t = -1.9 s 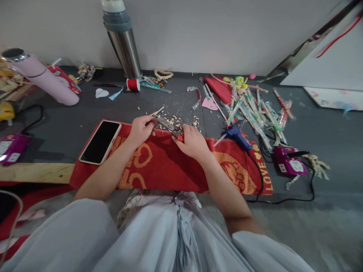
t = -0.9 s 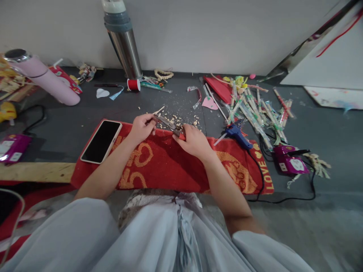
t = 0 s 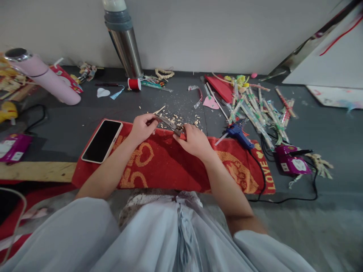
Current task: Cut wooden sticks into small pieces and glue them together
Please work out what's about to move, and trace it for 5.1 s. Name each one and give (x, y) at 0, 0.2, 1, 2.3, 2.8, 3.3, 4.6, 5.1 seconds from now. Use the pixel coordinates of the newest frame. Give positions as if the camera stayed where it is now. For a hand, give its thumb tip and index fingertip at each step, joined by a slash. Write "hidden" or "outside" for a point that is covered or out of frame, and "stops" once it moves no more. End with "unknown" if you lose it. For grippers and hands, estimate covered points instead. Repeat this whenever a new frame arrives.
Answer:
red-handled scissors: (176, 130) (176, 131) (175, 131) (182, 129) (182, 128) (183, 127) (185, 123) (184, 123)
short wooden stick: (154, 119) (154, 119) (156, 119) (160, 120) (160, 120) (160, 120) (160, 120) (162, 118)
left hand: (156, 122)/(159, 124) (157, 122)/(160, 123) (159, 121)/(160, 126) (162, 122)/(160, 124) (162, 123)/(160, 125) (163, 123)/(160, 127) (155, 122)/(159, 121) (165, 128)/(167, 125)
right hand: (174, 135)/(182, 133) (173, 135)/(182, 134) (175, 135)/(181, 135) (180, 129)/(187, 131) (181, 130)/(188, 131) (181, 130)/(188, 130) (184, 126)/(191, 127) (183, 126)/(190, 127)

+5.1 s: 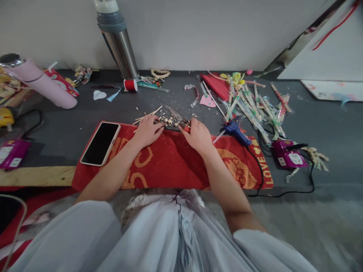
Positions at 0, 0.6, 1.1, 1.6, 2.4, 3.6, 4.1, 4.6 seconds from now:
red-handled scissors: (181, 122) (182, 123) (183, 123) (183, 124) (188, 118) stops
long wooden stick: (154, 113) (150, 112) (146, 119) (146, 118) (149, 106) (160, 107) (157, 107) (156, 106)
left hand: (163, 128)/(165, 125) (152, 121)/(154, 117) (132, 118)/(136, 112) (144, 117)/(141, 122) (147, 113)/(149, 116) (154, 119)/(154, 119) (151, 117)/(152, 116) (147, 115)/(148, 115)
right hand: (180, 126)/(188, 127) (179, 127)/(188, 128) (180, 126)/(189, 126) (180, 127)/(189, 125) (185, 123)/(192, 119) (181, 123)/(187, 119) stops

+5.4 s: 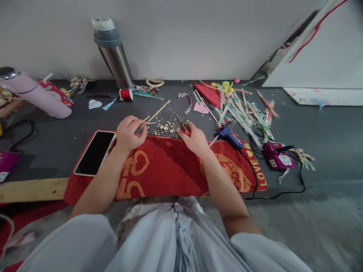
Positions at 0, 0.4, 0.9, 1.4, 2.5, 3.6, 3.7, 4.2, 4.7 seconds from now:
red-handled scissors: (183, 126) (183, 128) (181, 129) (175, 137) stops
long wooden stick: (153, 117) (153, 127) (148, 131) (141, 144) (147, 140) (145, 144) stops
left hand: (145, 127)/(146, 125) (148, 126)/(149, 133) (149, 130)/(146, 135) (149, 132)/(148, 136) (152, 131)/(151, 133) (153, 133)/(149, 134) (153, 133)/(149, 133) (152, 132)/(154, 131) (152, 134)/(152, 135)
right hand: (178, 129)/(183, 133) (178, 130)/(183, 137) (176, 133)/(181, 139) (170, 141)/(179, 145) (172, 142)/(177, 142) (169, 145)/(173, 139) stops

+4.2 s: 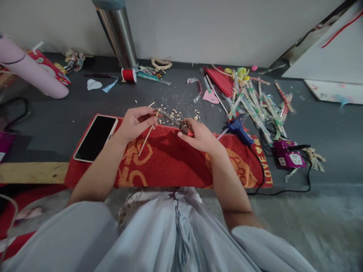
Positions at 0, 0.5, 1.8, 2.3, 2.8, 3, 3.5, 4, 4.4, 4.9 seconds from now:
left hand: (158, 120)/(160, 118) (158, 122)/(157, 123) (158, 116)/(162, 118) (159, 114)/(161, 119) (163, 115)/(159, 121) (163, 114)/(160, 125) (164, 115)/(164, 124) stops

